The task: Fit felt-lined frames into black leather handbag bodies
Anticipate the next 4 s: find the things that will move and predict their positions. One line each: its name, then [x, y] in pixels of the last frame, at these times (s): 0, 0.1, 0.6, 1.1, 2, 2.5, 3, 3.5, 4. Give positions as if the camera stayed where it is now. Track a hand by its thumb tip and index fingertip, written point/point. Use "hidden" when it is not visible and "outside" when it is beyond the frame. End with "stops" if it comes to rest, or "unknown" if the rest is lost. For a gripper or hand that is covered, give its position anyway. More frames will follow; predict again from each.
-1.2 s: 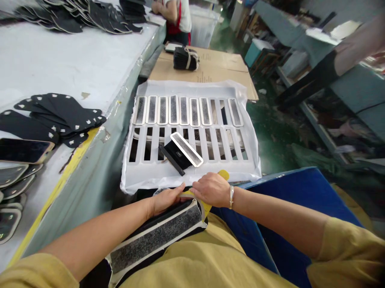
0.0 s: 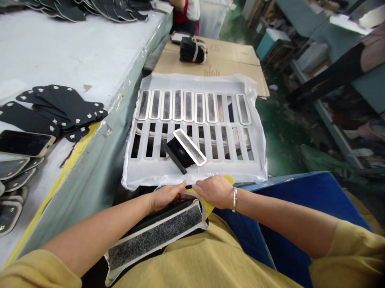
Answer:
black leather handbag with felt-lined base: [156, 236] [156, 236] [159, 238] [161, 237] [163, 237] [166, 247] [173, 241] [179, 241] [164, 250]
yellow plastic scraper tool: [209, 200] [208, 201] [210, 203] [210, 202] [214, 213] [220, 225] [231, 238] [244, 253] [246, 253]
left hand: [187, 181]/[198, 197] [188, 181]/[199, 199] [189, 188]/[198, 207] [189, 192]/[190, 207] [196, 203]/[203, 201] [202, 216]/[203, 207] [203, 209]/[202, 207] [210, 218]/[201, 203] [204, 234]/[203, 201]
right hand: [194, 187]/[201, 190] [194, 186]/[201, 190] [195, 191]/[202, 193] [193, 192]/[200, 193] [196, 200]/[203, 202] [202, 210]/[208, 211] unknown

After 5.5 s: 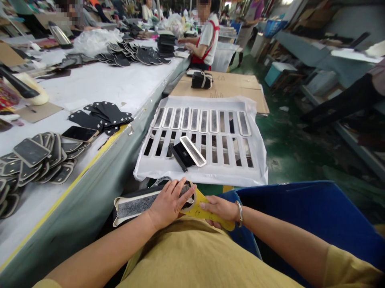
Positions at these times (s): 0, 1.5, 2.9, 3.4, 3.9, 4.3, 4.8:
yellow plastic scraper tool: [206, 210] [201, 206] [212, 172] [207, 164] [210, 175] [205, 176] [205, 184]
left hand: [183, 204]/[195, 187] [188, 213]/[192, 183] [188, 207]/[186, 181] [188, 207]/[185, 181] [188, 207]/[181, 181] [190, 210]/[182, 181] [184, 211]/[184, 182]
right hand: [199, 205]/[201, 215] [195, 200]/[192, 209] [204, 169]/[200, 172] [199, 162]/[196, 166] [197, 172]/[193, 175] [195, 176]/[191, 178] [197, 184]/[192, 185]

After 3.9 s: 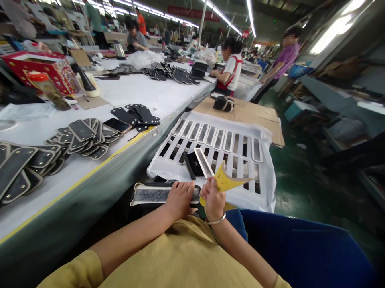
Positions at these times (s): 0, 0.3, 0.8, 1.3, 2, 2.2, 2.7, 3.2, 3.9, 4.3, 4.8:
yellow plastic scraper tool: [223, 182] [218, 182] [217, 188] [199, 182] [176, 183] [163, 182] [144, 178] [145, 179] [154, 187] [171, 179] [170, 218]
left hand: [195, 208]/[194, 183] [196, 210]/[195, 183] [192, 210]/[196, 185] [190, 213]/[190, 185] [119, 185]/[140, 183] [118, 184]/[140, 182] [114, 185]/[140, 182] [123, 187]/[138, 186] [133, 184]/[139, 179] [133, 179]/[144, 180] [128, 187]/[135, 183]
right hand: [213, 176]/[208, 179] [209, 180]/[205, 182] [210, 186]/[205, 187] [194, 177]/[192, 191] [177, 180]/[179, 180] [154, 174]/[164, 177] [128, 178]/[139, 176] [128, 181]/[138, 179] [138, 182]/[144, 182] [157, 173]/[165, 178] [162, 209]/[163, 205]

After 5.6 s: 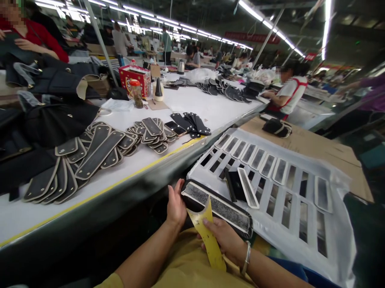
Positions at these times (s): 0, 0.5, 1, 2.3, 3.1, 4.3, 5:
black leather handbag with felt-lined base: [217, 210] [220, 213] [230, 217] [224, 214] [227, 211] [232, 212] [231, 215]
yellow plastic scraper tool: [208, 232] [204, 228] [225, 231] [187, 226] [191, 225] [196, 226] [208, 226]
left hand: [169, 187]/[182, 180] [178, 187]/[191, 183] [193, 221]/[201, 189] [182, 192]/[192, 190] [185, 191]/[194, 189] [194, 192]/[197, 190] [186, 192]/[194, 192]
right hand: [202, 219]/[201, 226] [206, 229]/[202, 230] [226, 229]/[217, 235] [187, 221]/[184, 228] [191, 217]/[186, 226] [196, 219]/[190, 228] [207, 222]/[202, 230]

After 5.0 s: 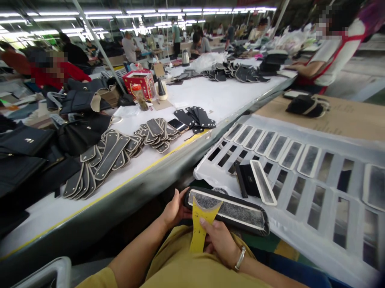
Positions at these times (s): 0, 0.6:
black leather handbag with felt-lined base: [227, 212] [218, 209]
yellow plastic scraper tool: [202, 222] [216, 201]
left hand: [180, 189]/[192, 188] [186, 202]/[187, 189]
right hand: [199, 218]/[196, 225] [207, 202]/[206, 201]

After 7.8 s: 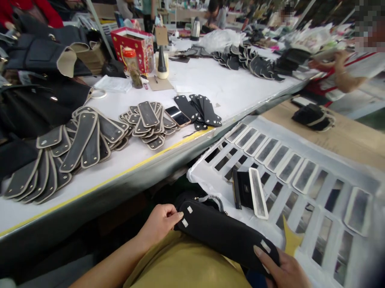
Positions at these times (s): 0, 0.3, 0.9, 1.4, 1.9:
black leather handbag with felt-lined base: [220, 230] [220, 224] [229, 233] [232, 235] [231, 232]
long black studded base panel: [227, 234] [223, 233] [230, 239] [232, 241] [233, 240]
left hand: [183, 212]/[175, 224] [185, 215]/[174, 224] [193, 229]/[201, 228] [202, 241]/[205, 230] [216, 249]/[216, 232]
right hand: [252, 245]/[259, 262] [256, 245]/[257, 254] [259, 251]/[262, 261] [263, 254]/[266, 262] [278, 261]/[279, 271]

